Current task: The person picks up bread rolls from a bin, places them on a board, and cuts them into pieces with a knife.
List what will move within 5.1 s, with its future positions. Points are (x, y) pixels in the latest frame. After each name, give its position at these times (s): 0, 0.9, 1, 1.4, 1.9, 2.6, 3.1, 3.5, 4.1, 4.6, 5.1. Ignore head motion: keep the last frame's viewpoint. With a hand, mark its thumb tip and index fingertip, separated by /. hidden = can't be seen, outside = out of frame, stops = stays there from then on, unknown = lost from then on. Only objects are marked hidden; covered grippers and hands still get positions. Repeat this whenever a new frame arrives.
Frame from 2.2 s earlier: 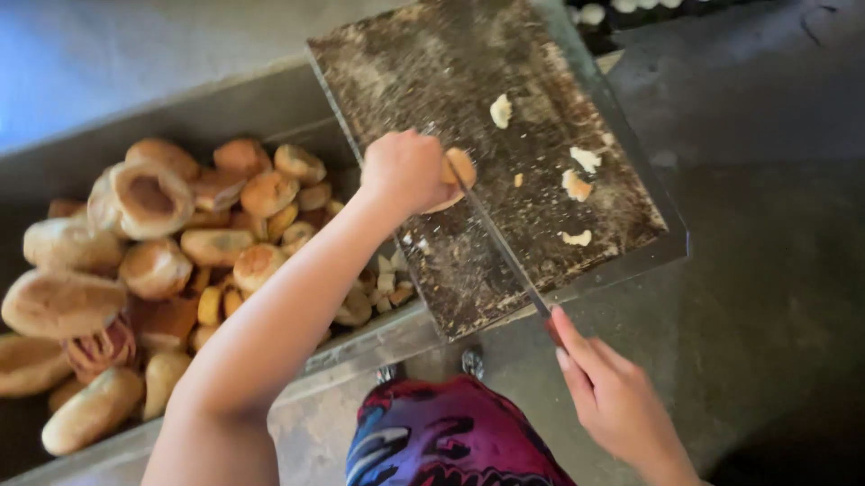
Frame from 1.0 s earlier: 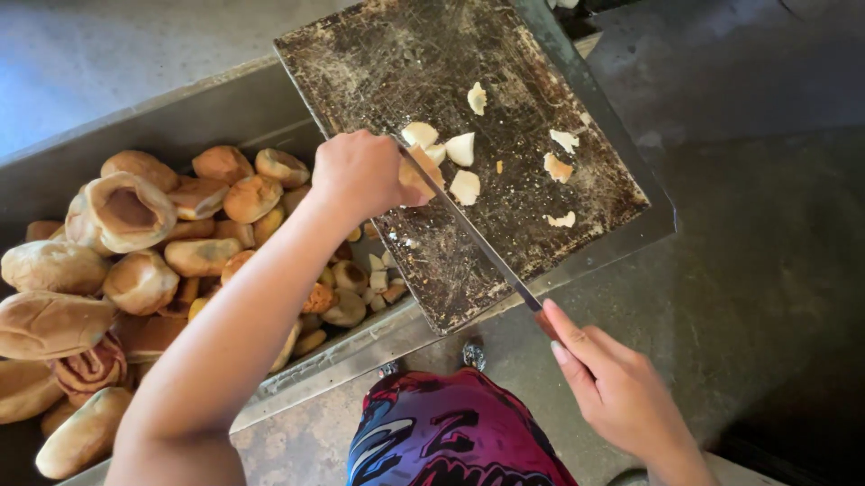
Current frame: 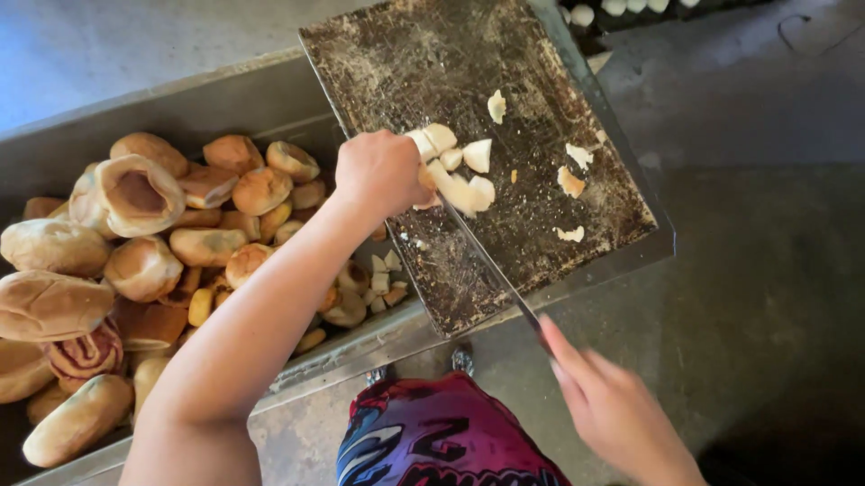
long bread knife with wooden handle: (500, 274) (544, 265) (533, 270) (461, 272) (495, 240) (439, 268) (534, 243) (516, 254) (482, 271) (479, 267) (475, 248)
small golden bread roll: (446, 170) (461, 188) (459, 188) (387, 204) (413, 228) hidden hidden hidden hidden hidden hidden
round bread roll with sunken brown center: (139, 194) (139, 194) (139, 194) (139, 194) (139, 194) (126, 193) (359, 134) (457, 180) (453, 185) (456, 187) (449, 186)
left hand: (424, 201)/(400, 180) (463, 154)/(469, 145) (447, 162)/(450, 154) (366, 162)/(351, 144) (429, 233)/(420, 207) (178, 205)/(101, 142) (360, 150)/(333, 108) (459, 205)/(471, 143) (467, 232)/(448, 174) (468, 233)/(453, 199) (455, 232)/(431, 169)
right hand: (556, 378)/(545, 317) (579, 366)/(589, 313) (566, 362)/(571, 305) (509, 353)/(504, 297) (536, 327)/(536, 276) (500, 347)/(493, 300) (571, 352)/(575, 301) (549, 362)/(556, 310) (524, 398)/(523, 350) (526, 386)/(521, 337) (516, 365)/(514, 316)

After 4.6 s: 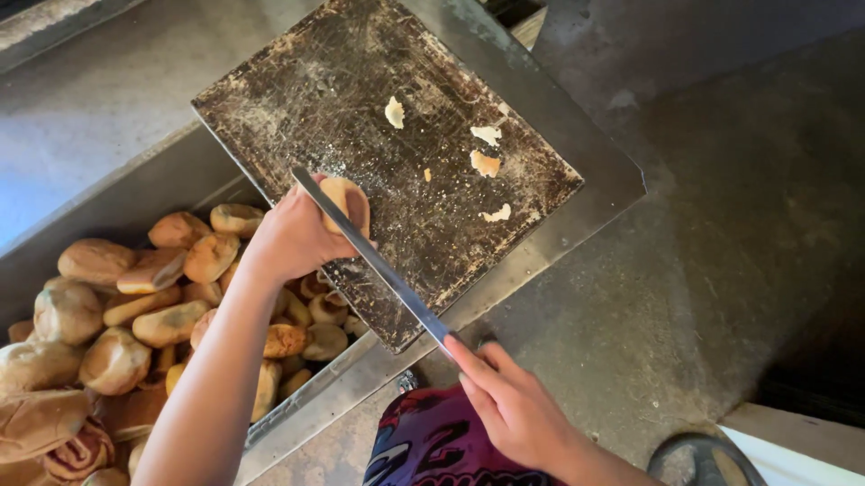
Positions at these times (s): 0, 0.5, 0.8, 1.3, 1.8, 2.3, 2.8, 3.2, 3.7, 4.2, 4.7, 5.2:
long bread knife with wooden handle: (392, 279) (382, 262) (385, 248) (398, 253) (437, 294) (474, 268) (458, 264) (470, 253) (434, 264) (360, 284) (408, 281) (378, 285)
round bread roll with sunken brown center: (341, 211) (341, 210) (347, 214) (350, 218) (330, 210) (307, 213) (305, 223) (334, 227) (329, 216) (385, 274) (367, 280) (371, 266)
left hand: (372, 249)/(349, 221) (366, 250)/(328, 197) (376, 253)/(331, 197) (377, 256)/(336, 181) (368, 245)/(317, 178) (319, 262)/(312, 185) (299, 248)/(302, 197) (319, 201)/(320, 202) (359, 250)/(313, 175) (397, 323)/(407, 228) (370, 325)/(397, 231) (377, 312)/(399, 225)
right hand: (466, 383)/(450, 337) (452, 365)/(438, 318) (448, 347)/(438, 302) (454, 338)/(445, 294) (505, 393)/(489, 342) (539, 361)/(527, 313) (520, 339)/(505, 297) (523, 321)/(507, 283) (495, 351)/(487, 307) (486, 342)/(471, 301) (524, 326)/(507, 288) (496, 330)/(480, 289)

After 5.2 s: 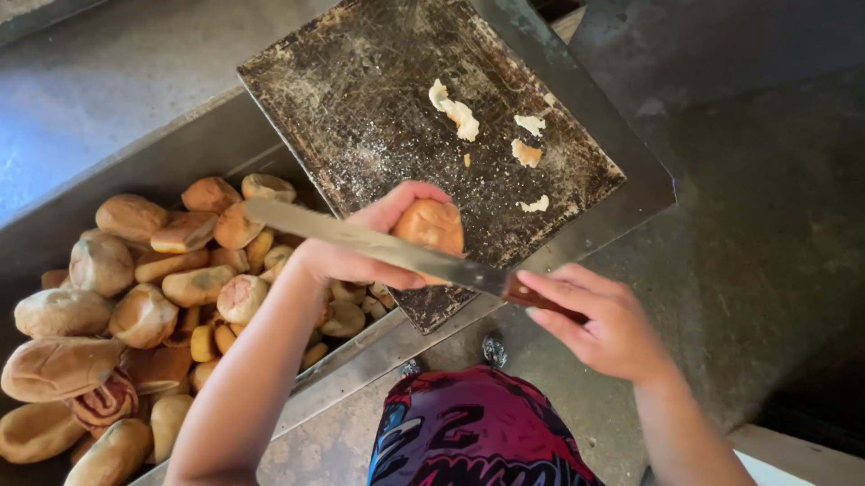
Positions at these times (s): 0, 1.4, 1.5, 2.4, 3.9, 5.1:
long bread knife with wooden handle: (419, 261) (546, 221) (529, 204) (534, 225) (440, 221) (557, 292)
round bread roll with sunken brown center: (427, 236) (388, 191) (363, 166) (364, 183) (396, 173) (390, 157)
left hand: (419, 286)/(448, 202) (392, 221)/(377, 153) (354, 166)/(369, 139) (361, 210)/(372, 155) (392, 212)/(385, 171) (384, 185)/(376, 142)
right hand: (535, 316)/(523, 274) (595, 290)/(592, 255) (588, 293)/(578, 265) (611, 283)/(588, 263) (498, 312)/(483, 264) (654, 396)/(638, 341)

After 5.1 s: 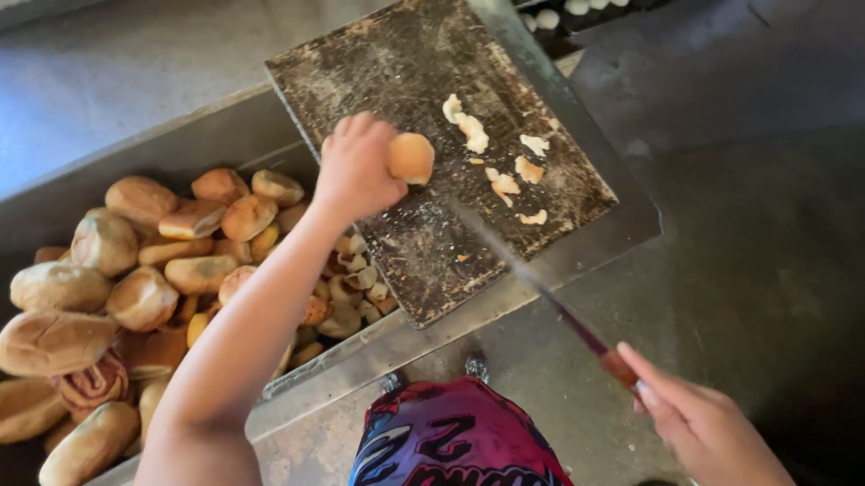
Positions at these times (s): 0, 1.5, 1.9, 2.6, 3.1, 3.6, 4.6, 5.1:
long bread knife with wooden handle: (551, 297) (471, 252) (454, 237) (510, 242) (438, 190) (494, 268) (436, 225) (469, 263)
round bread roll with sunken brown center: (406, 158) (417, 202) (416, 200) (403, 173) (406, 175) (414, 178) stops
left hand: (398, 184)/(393, 143) (395, 217)/(426, 180) (395, 220)/(422, 181) (418, 199)/(379, 167) (407, 197)/(381, 176) (400, 193)/(375, 182) (376, 193)/(370, 193) (391, 203)/(365, 184)
right hand: (639, 397)/(625, 345) (528, 322)/(514, 274) (505, 292)/(488, 250) (580, 327)/(571, 282) (503, 256)/(483, 216) (566, 349)/(549, 299) (502, 292)/(486, 249) (539, 340)/(520, 290)

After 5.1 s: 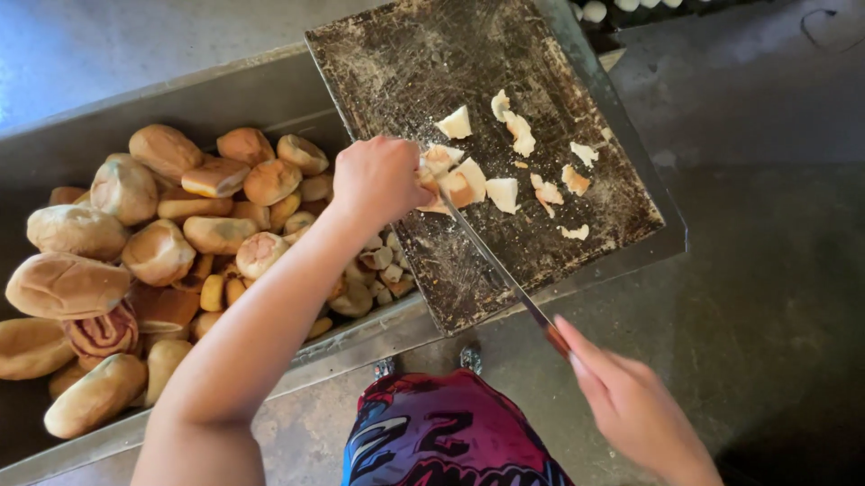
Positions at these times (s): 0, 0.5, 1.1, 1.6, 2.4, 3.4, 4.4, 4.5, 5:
long bread knife with wooden handle: (506, 275) (601, 291) (503, 241) (467, 239) (456, 235) (510, 200) (550, 214) (536, 206) (538, 230)
round bread roll with sunken brown center: (453, 180) (444, 179) (402, 170) (392, 188) (366, 239) hidden hidden hidden hidden
oblong orange crumb-coated roll: (319, 286) (319, 286) (319, 286) (319, 286) (319, 286) (377, 169) (444, 194) stops
left hand: (430, 201)/(404, 177) (407, 178)/(405, 135) (367, 178)/(346, 140) (357, 222)/(326, 141) (325, 262)/(330, 242) (391, 166)/(363, 112) (273, 203)/(287, 186) (296, 212)/(302, 206) (293, 199)/(301, 184)
right hand: (572, 367)/(557, 312) (677, 412)/(670, 366) (571, 330)/(562, 287) (512, 309)/(509, 267) (502, 338)/(504, 289) (556, 310)/(559, 265) (573, 326)/(580, 285) (563, 325)/(569, 284) (569, 346)/(575, 305)

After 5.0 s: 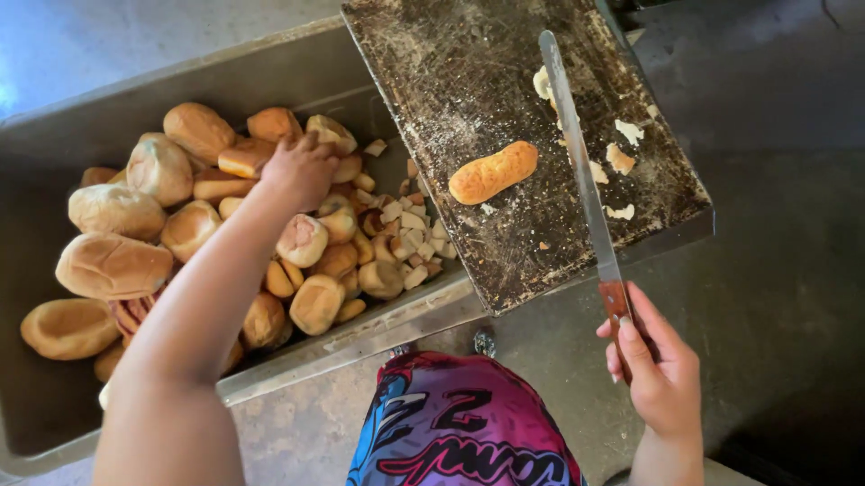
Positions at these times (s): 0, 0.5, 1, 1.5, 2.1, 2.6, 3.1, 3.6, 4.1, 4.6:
long bread knife with wooden handle: (592, 209) (585, 198) (588, 205) (603, 239) (621, 234) (603, 241) (607, 240) (609, 242) (609, 244) (601, 244)
oblong orange crumb-coated roll: (492, 173) (492, 173) (492, 173) (492, 173) (520, 144) (544, 157) (544, 157) (544, 157) (537, 146) (548, 157)
oblong yellow bread roll: (345, 170) (315, 191) (351, 110) (477, 136) (496, 131) (511, 125) (484, 95) (495, 123) (508, 117) (517, 123)
left hand: (326, 179)/(333, 165) (306, 192)/(320, 172) (360, 108)/(315, 53) (507, 123)/(492, 96) (511, 141)/(500, 100) (519, 135)/(510, 112) (489, 84)/(489, 81) (500, 131)/(491, 102) (518, 139)/(498, 117) (519, 174)/(529, 96)
right hand: (626, 327)/(630, 286) (621, 318)/(623, 277) (628, 316)/(629, 276) (643, 337)/(642, 298) (655, 335)/(654, 298) (641, 340)/(641, 301) (645, 343)/(645, 303) (644, 344)/(644, 307) (645, 345)/(646, 306) (637, 337)/(636, 297)

